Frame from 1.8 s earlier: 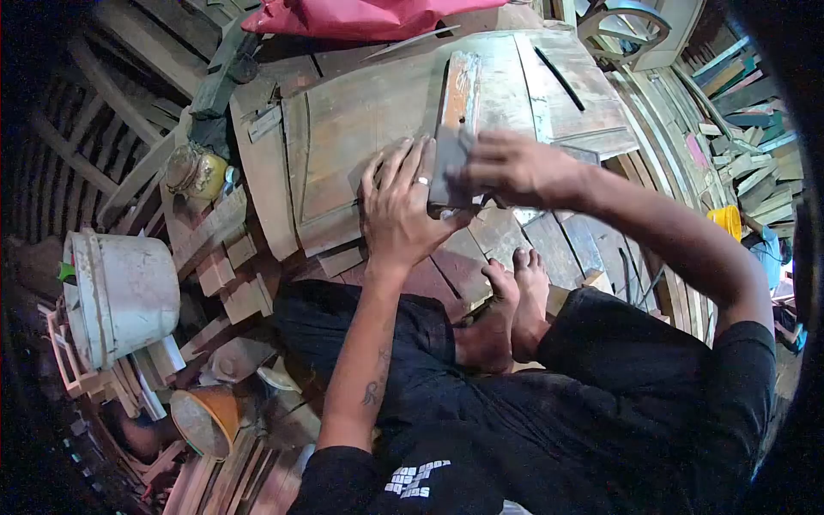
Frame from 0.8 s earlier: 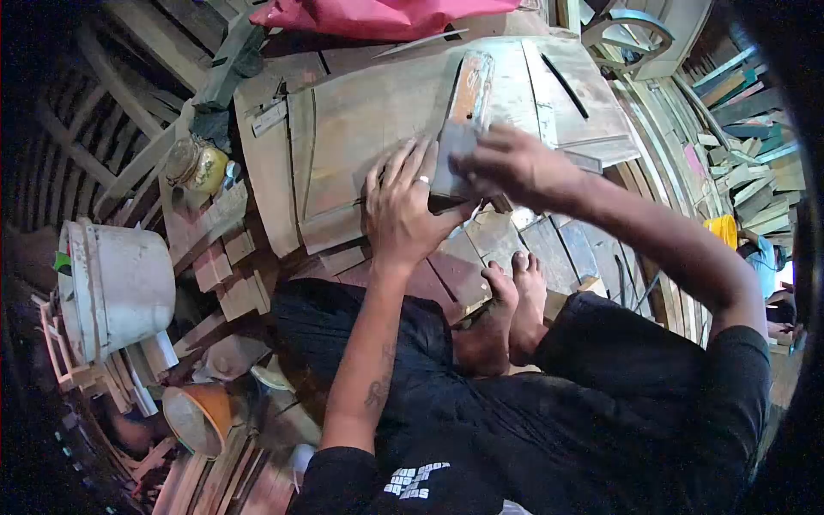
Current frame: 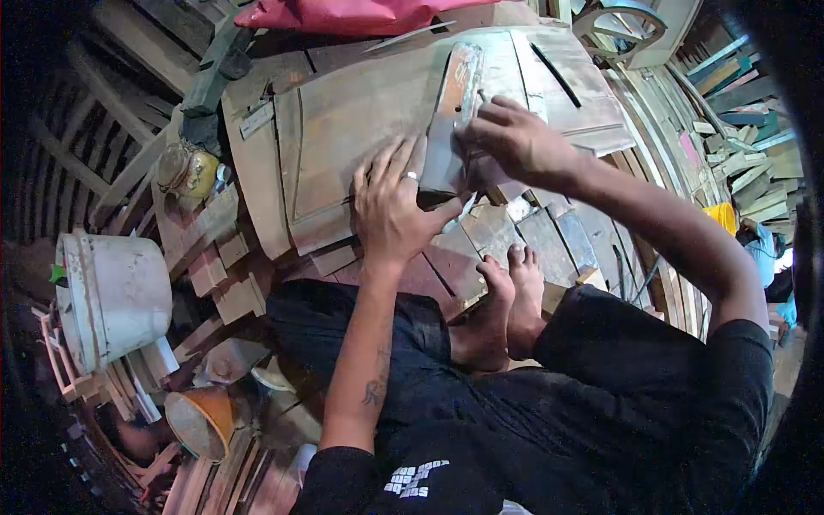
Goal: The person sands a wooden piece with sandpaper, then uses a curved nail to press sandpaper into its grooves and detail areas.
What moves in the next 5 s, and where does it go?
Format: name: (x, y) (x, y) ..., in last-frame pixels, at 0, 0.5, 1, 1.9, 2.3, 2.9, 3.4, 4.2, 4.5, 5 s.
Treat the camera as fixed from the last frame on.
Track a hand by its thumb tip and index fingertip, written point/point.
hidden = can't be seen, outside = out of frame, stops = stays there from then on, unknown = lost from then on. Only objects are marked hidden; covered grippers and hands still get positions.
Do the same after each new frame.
curved metal nail: (479, 113) (463, 141) (453, 156) (451, 141) (466, 103) (465, 102) (445, 151) (480, 68) (460, 90) (420, 97)
left hand: (466, 196)/(419, 136) (461, 200)/(420, 135) (466, 200)/(420, 136) (464, 198)/(419, 141) (467, 201)/(420, 140) (467, 201)/(418, 140) (467, 199)/(420, 138) (467, 198)/(417, 141) (451, 211)/(406, 165) (448, 206)/(402, 169)
right hand: (483, 175)/(461, 148) (482, 189)/(451, 170) (469, 210)/(443, 187) (468, 186)/(442, 166) (472, 155)/(447, 136) (468, 154)/(451, 127) (473, 196)/(448, 177) (483, 92)/(474, 84) (464, 131)/(456, 116) (433, 140)/(420, 126)

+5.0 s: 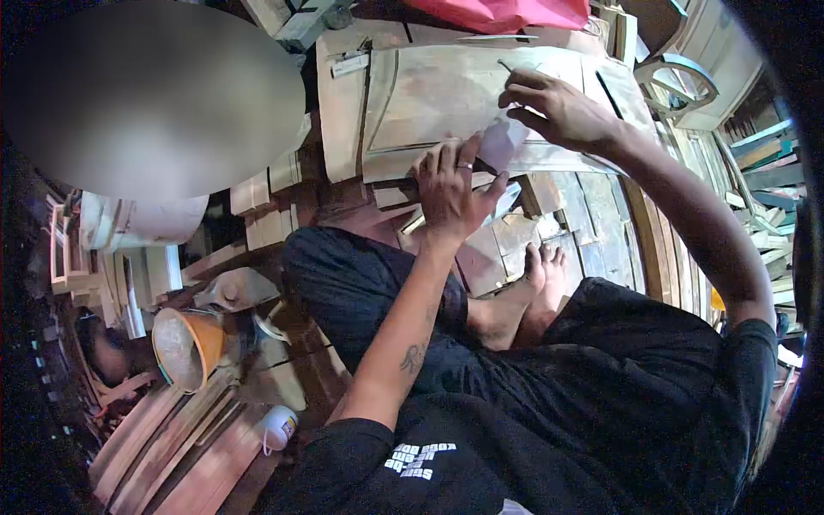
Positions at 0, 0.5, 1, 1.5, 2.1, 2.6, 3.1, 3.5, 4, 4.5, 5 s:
curved metal nail: (509, 80) (515, 94) (521, 94) (527, 94) (547, 99) (620, 107) (608, 108) (586, 110) (576, 115) (572, 119) (571, 124)
left hand: (507, 175)/(477, 134) (499, 179)/(469, 135) (509, 180)/(470, 142) (515, 176)/(475, 129) (514, 177)/(481, 127) (521, 161)/(541, 88) (544, 135)/(570, 86) (543, 135)/(569, 88) (536, 152)/(575, 90) (534, 146)/(563, 90) (540, 137)/(567, 93)
right hand: (511, 115)/(503, 102) (519, 115)/(517, 104) (511, 113)/(512, 106) (531, 121)/(531, 113) (557, 139)/(543, 123) (621, 147)/(617, 130) (608, 146)/(597, 115) (586, 149)/(572, 115) (576, 153)/(562, 117) (575, 153)/(562, 117) (574, 164)/(556, 122)

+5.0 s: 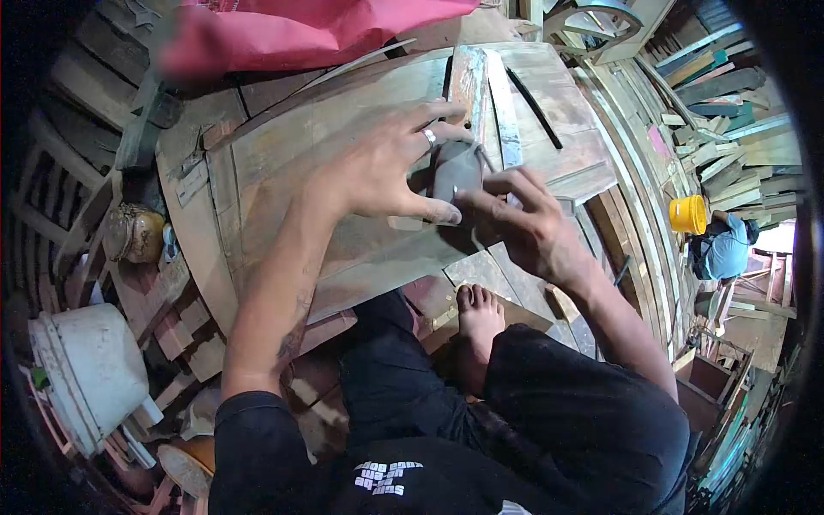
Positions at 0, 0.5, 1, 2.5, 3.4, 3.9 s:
curved metal nail: (484, 180) (489, 155) (484, 169) (482, 177) (479, 192) (493, 184)
right hand: (496, 232)/(461, 191) (492, 208)/(472, 160) (492, 215)/(464, 174) (493, 211)/(467, 173) (492, 211)/(481, 186) (501, 202)/(501, 172)

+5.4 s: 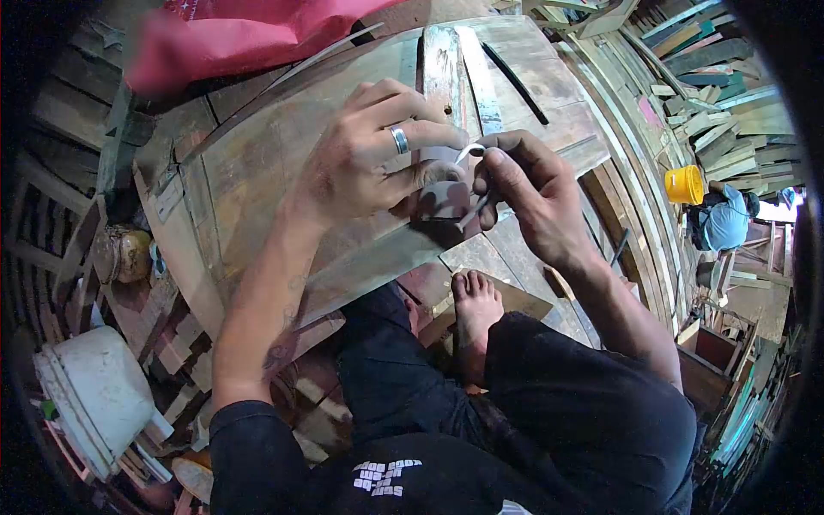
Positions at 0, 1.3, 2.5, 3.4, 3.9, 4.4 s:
curved metal nail: (479, 154) (472, 145) (466, 136) (453, 152) hidden hidden
left hand: (446, 172)/(454, 140) (433, 224)/(456, 107) (433, 217)/(456, 108) (431, 222)/(460, 109) (424, 214)/(452, 107) (421, 211)/(450, 113)
right hand: (491, 152)/(474, 159) (457, 146)/(468, 138) (470, 151)/(453, 119) (456, 151)/(452, 134) (451, 212)/(445, 156) (446, 205)/(441, 154)

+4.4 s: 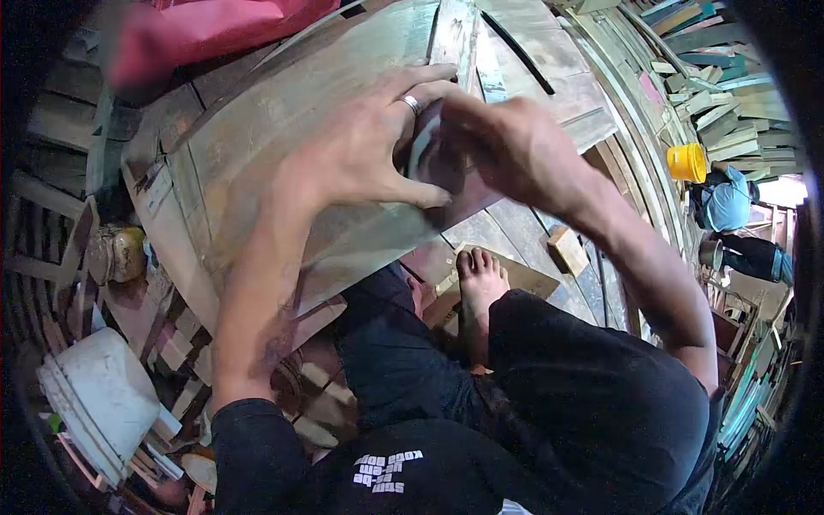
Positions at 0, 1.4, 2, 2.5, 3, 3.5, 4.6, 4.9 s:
right hand: (450, 179)/(443, 125) (457, 179)/(439, 138) (461, 149)/(452, 118) (462, 155)/(451, 122) (447, 154)/(445, 142) (453, 157)/(453, 135) (457, 175)/(449, 132) (464, 136)/(458, 118)

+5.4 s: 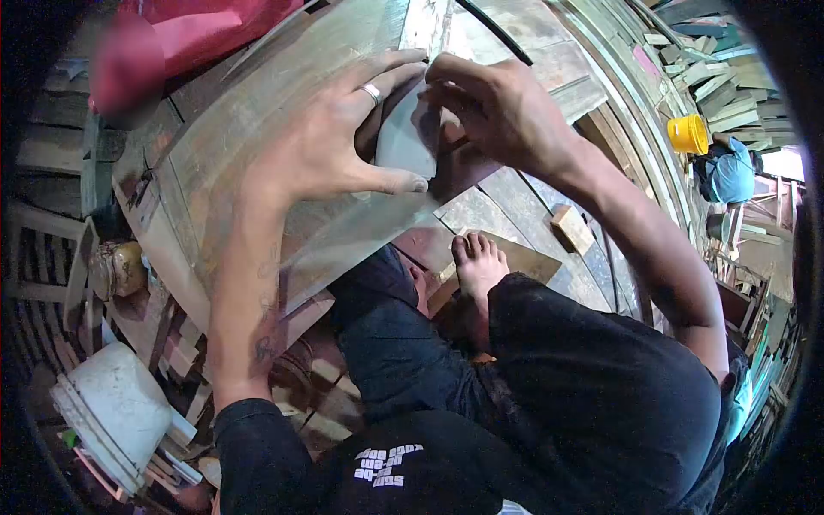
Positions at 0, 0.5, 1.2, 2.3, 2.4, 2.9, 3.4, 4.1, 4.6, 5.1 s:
curved metal nail: (440, 113) (439, 137) (441, 136) (442, 117) (446, 111) (461, 80) (488, 67) (432, 125) (429, 129) (462, 132)
right hand: (436, 115)/(423, 89) (438, 133)/(417, 108) (436, 140)/(421, 113) (442, 121)/(434, 91) (442, 156)/(429, 137) (449, 72)/(455, 56) (515, 42)/(475, 62) (451, 101)/(434, 142) (445, 113)/(420, 136) (497, 78)/(445, 124)

